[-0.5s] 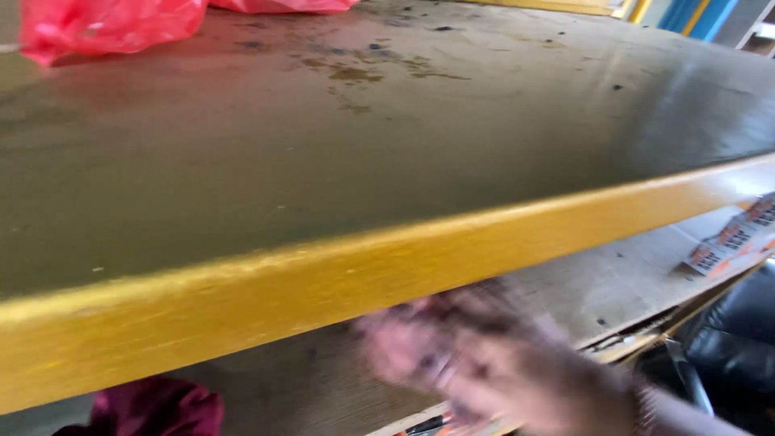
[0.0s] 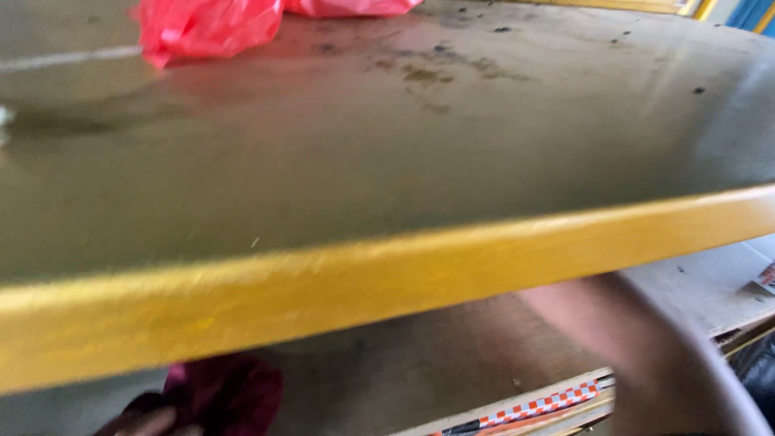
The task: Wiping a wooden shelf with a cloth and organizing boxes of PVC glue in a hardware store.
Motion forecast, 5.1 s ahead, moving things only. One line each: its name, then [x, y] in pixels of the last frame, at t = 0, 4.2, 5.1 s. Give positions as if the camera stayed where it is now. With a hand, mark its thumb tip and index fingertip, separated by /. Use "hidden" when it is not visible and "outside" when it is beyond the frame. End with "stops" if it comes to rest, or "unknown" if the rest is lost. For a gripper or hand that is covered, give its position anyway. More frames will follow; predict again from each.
right hand: [359, 281]/[329, 238] outside outside

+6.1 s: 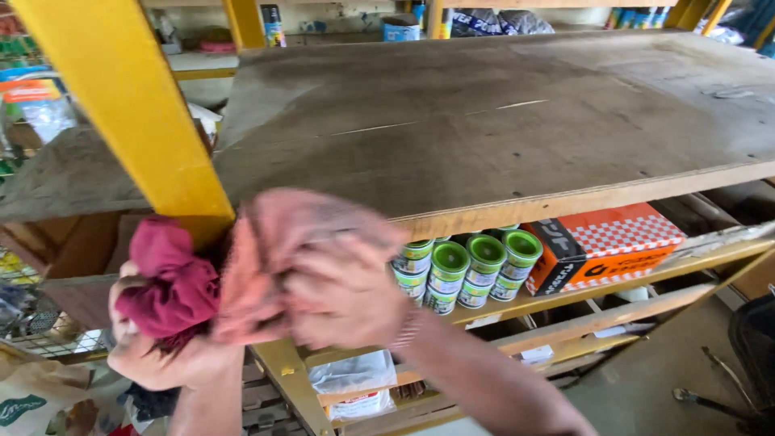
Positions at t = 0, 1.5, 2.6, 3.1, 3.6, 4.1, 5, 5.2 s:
dirty pink cloth: [291, 248] outside [374, 219] [624, 172] [530, 202] [607, 177] [642, 183] outside
maroon cloth: [170, 285] [190, 260] [191, 260] [188, 273] [440, 209] [492, 193] [576, 182] [566, 186]
left hand: [167, 300]/[169, 296] [156, 284]/[160, 272] [199, 269]/[165, 268] [191, 269]/[167, 268] [446, 213]/[449, 216] [500, 207]/[497, 194] [579, 193]/[581, 182] [565, 201]/[575, 188]
right hand: [304, 316]/[316, 322] outside [343, 261]/[345, 244] [618, 183]/[631, 171] [548, 225]/[545, 205] [570, 219]/[563, 197] [649, 219]/[657, 176] outside

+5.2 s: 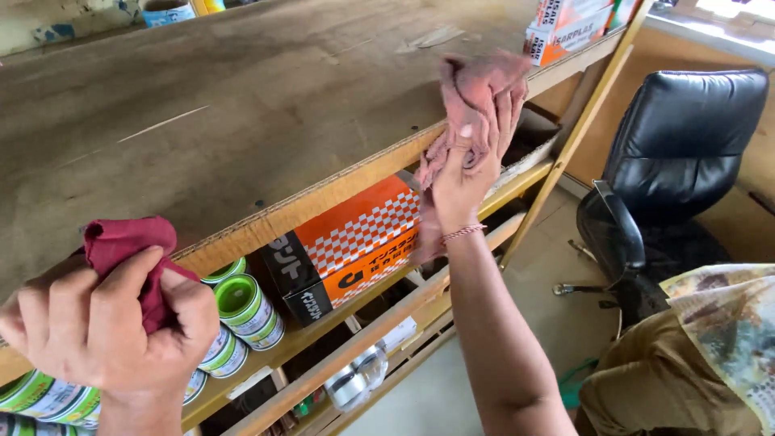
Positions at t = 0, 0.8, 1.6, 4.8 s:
dirty pink cloth: [472, 109] [517, 127] [556, 149] [586, 113]
maroon cloth: [133, 257] [266, 251] hidden [370, 153]
left hand: [147, 275]/[154, 254] [281, 270]/[279, 234] [564, 164]/[562, 158] [365, 160]/[345, 147]
right hand: [462, 131]/[482, 92] [533, 157]/[540, 143] [567, 188]/[561, 161] [579, 102]/[615, 67]

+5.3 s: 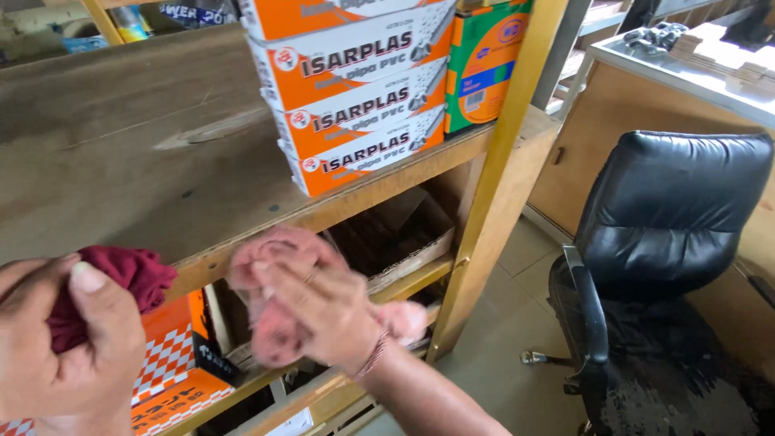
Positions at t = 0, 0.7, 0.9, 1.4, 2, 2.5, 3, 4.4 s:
dirty pink cloth: [281, 285] [272, 308] [251, 316] [203, 347] outside outside outside outside
maroon cloth: [115, 285] [22, 336] outside outside outside outside hidden outside
left hand: [73, 269]/[70, 264] outside outside outside outside outside outside outside
right hand: [277, 315]/[266, 273] [259, 322]/[267, 268] [248, 314]/[249, 262] [190, 346]/[183, 302] outside outside outside outside

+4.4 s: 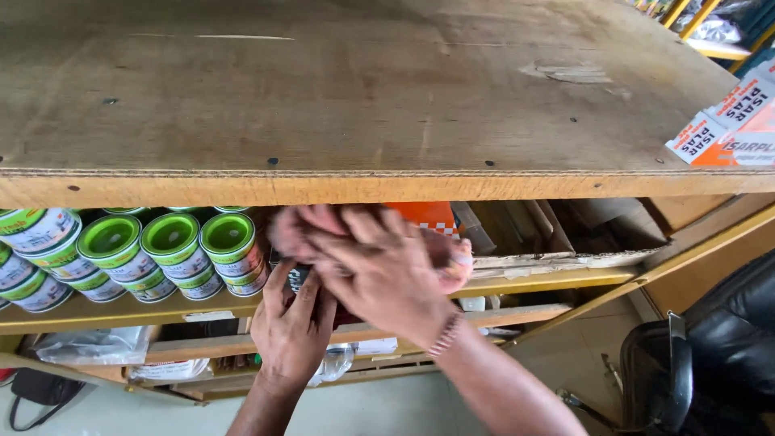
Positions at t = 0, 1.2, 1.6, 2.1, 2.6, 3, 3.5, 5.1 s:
dirty pink cloth: [351, 230] [413, 213] [459, 221] [446, 226] [423, 203] [409, 227] [428, 210] [547, 288]
maroon cloth: [343, 315] [369, 300] [371, 295] [371, 306] [336, 319] [340, 332] [340, 333] [350, 388]
left hand: [325, 283]/[316, 270] [335, 283]/[341, 272] [329, 284]/[323, 282] [327, 287]/[316, 281] [325, 281]/[316, 272] [319, 287]/[311, 281] [326, 285]/[316, 276] [344, 357]/[340, 349]
right hand: [321, 263]/[317, 229] [310, 218]/[328, 237] [364, 206]/[362, 204] [404, 237]/[411, 245] [317, 209]/[319, 207] [306, 256]/[293, 234] [420, 221]/[421, 222] [571, 291]/[569, 288]

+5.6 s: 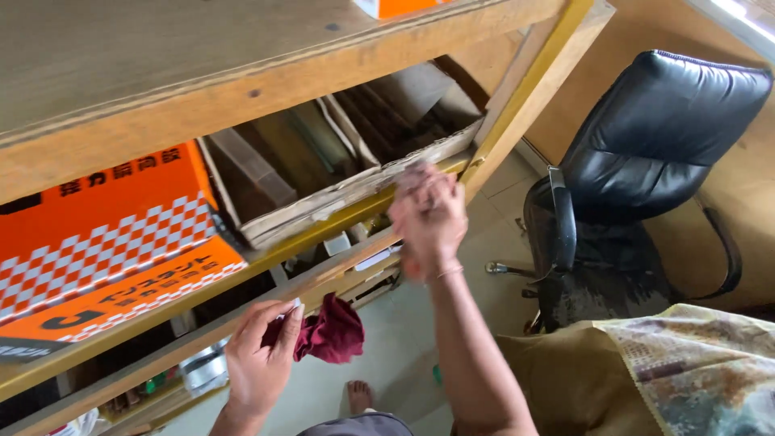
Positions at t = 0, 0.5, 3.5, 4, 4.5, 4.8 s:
dirty pink cloth: [414, 194] [370, 229] [502, 147] [423, 237] [395, 206] [357, 226]
maroon cloth: [329, 331] [325, 331] [370, 329] [347, 333] [319, 351] [305, 337]
left hand: [298, 315]/[291, 307] [308, 310]/[301, 305] [349, 322]/[342, 317] [337, 323]/[332, 319] [301, 334]/[298, 333] [280, 329]/[276, 326]
right hand: [423, 190]/[427, 184] [376, 225]/[374, 209] [484, 170]/[503, 159] [458, 207]/[457, 208] [411, 208]/[401, 207] [365, 222]/[375, 203]

